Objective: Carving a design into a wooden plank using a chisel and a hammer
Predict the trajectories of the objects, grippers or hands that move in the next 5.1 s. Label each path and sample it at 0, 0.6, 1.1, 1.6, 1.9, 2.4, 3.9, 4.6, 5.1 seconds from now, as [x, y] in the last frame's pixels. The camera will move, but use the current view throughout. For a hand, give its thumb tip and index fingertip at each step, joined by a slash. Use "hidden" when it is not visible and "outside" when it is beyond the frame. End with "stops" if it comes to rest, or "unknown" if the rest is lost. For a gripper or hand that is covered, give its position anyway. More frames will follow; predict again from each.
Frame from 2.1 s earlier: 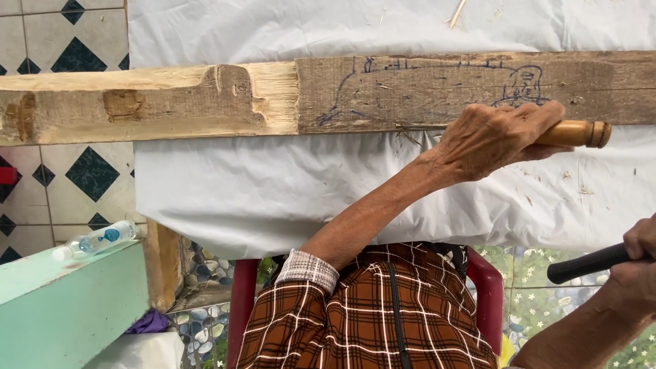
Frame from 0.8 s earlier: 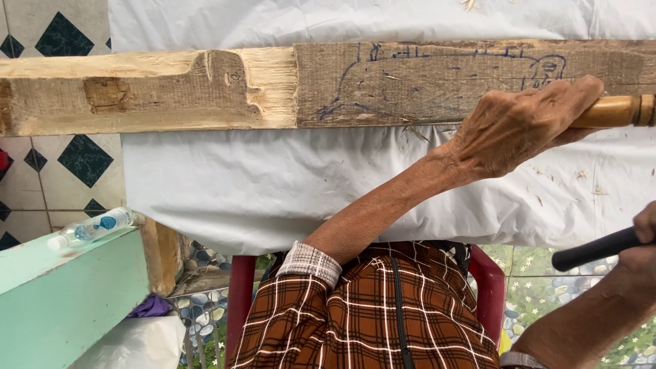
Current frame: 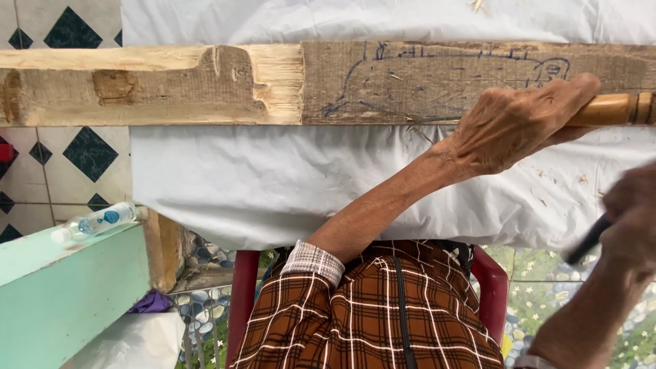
chisel with wooden handle: [567, 112] [559, 117] [546, 115] [537, 113] [533, 113] [525, 114] [549, 131] [523, 101] [521, 99]
claw hammer with black grip: [621, 211] [621, 221] [625, 192] [615, 217] [612, 217] [610, 186] [581, 195] [595, 215] [597, 182]
left hand: [590, 126]/[582, 91] [584, 127]/[570, 103] [566, 113]/[561, 99] [558, 111]/[555, 96] [560, 113]/[552, 95] [546, 111]/[545, 97] [575, 131]/[570, 106] [563, 107]/[543, 89] [562, 106]/[543, 91]
right hand: [613, 209]/[622, 213] [605, 234]/[634, 213] [610, 173]/[615, 144] [596, 228]/[614, 220] [622, 197]/[630, 208] [594, 165]/[598, 142] [586, 164]/[572, 160] [608, 174]/[602, 161] [601, 166]/[611, 180]

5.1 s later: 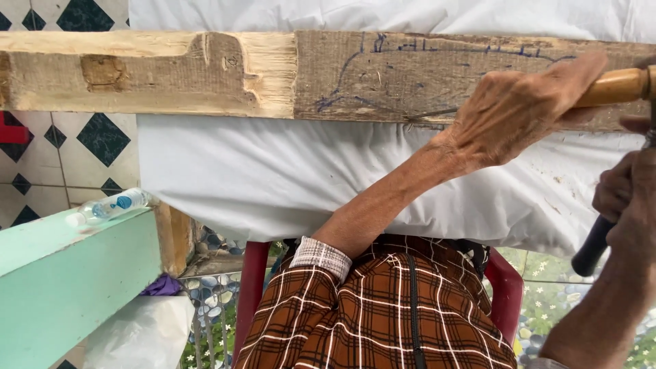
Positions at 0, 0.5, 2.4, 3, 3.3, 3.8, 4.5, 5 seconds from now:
chisel with wooden handle: [559, 94] [559, 88] [545, 98] [532, 100] [521, 95] [514, 90] [508, 90] [384, 65]
claw hammer with black grip: [630, 184] hidden [623, 216] [622, 220] [615, 210] [613, 165] [600, 167] [608, 147]
left hand: [605, 103]/[585, 86] [597, 94]/[587, 77] [581, 111]/[569, 77] [564, 101]/[559, 70] [564, 100]/[548, 71] [545, 90]/[533, 74] [551, 84]/[530, 73] [436, 53]/outside

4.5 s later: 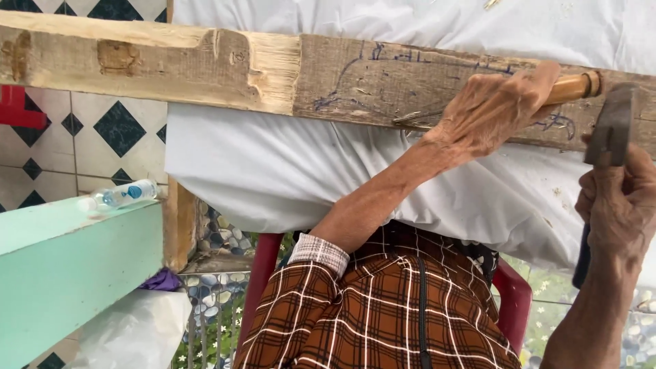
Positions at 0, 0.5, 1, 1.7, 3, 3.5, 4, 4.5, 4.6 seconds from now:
chisel with wooden handle: [518, 99] [407, 64] [322, 76] [323, 85] [325, 82] [324, 80] [323, 82] [319, 73] [317, 72]
claw hammer with black grip: [603, 174] [601, 150] [611, 139] stops
long carved wooden plank: [327, 78] [327, 78] [327, 78] [327, 78] [327, 78] [327, 78] [327, 78] [349, 77] [347, 76]
left hand: [558, 95]/[540, 84] [456, 56]/outside [362, 59]/[332, 54] [361, 73]/[333, 63] [361, 63]/[333, 60] [361, 62]/[334, 60] [361, 62]/[333, 60] [359, 57]/[329, 45] [357, 53]/[327, 43]
right hand: [606, 145]/[596, 144] [594, 143]/[608, 127] [415, 115]/[420, 99] [455, 50]/[456, 59] [429, 117]/[433, 112] [397, 117]/[403, 107] [422, 103]/[437, 109] [451, 116]/[460, 126] [471, 134]/[476, 143]

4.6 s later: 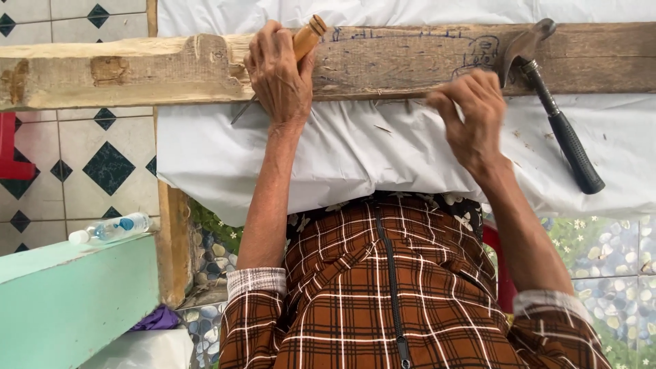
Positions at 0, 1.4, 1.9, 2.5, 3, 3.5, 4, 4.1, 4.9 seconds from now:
chisel with wooden handle: [287, 64] [327, 60] [323, 61] [320, 58] [319, 59] [328, 57] [325, 59] stops
long carved wooden plank: [314, 65] [371, 59] [367, 62] [367, 62] [362, 61] [372, 60] [366, 64] [365, 66] [362, 62]
left hand: [318, 42]/[291, 37] [360, 38]/[338, 31] [352, 43]/[332, 26] [353, 39]/[331, 32] [350, 39]/[330, 34] [357, 36]/[337, 37] [356, 41]/[334, 36] stops
right hand: [427, 93]/[433, 102] [539, 194]/[528, 194] outside outside outside outside outside outside outside

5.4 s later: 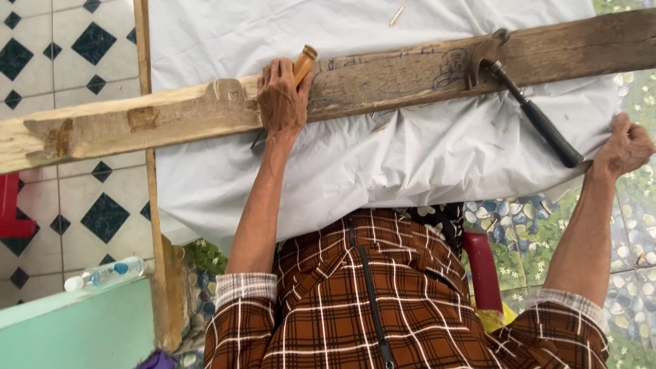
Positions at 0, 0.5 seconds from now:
right hand: [624, 111]/[617, 135] [629, 106]/[620, 121]

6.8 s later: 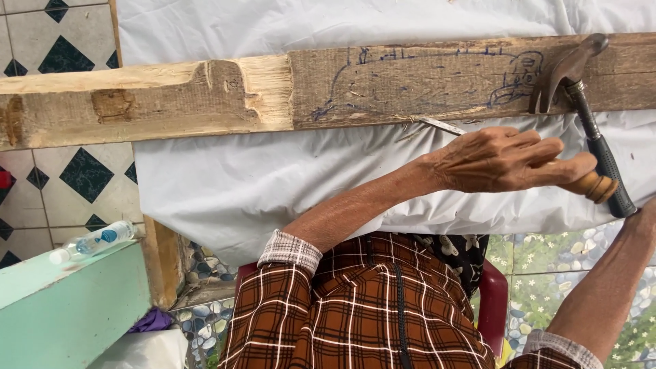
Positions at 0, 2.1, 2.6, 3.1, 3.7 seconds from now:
chisel with wooden handle: [533, 162] [538, 133] [539, 130] [538, 93] [532, 92]
claw hammer with black grip: [589, 123] [589, 123] [589, 123] [582, 119] [628, 188]
left hand: [543, 147]/[580, 163] [572, 116]/[595, 106] [557, 110]/[591, 107] [546, 85]/[581, 65] [553, 88]/[555, 72]

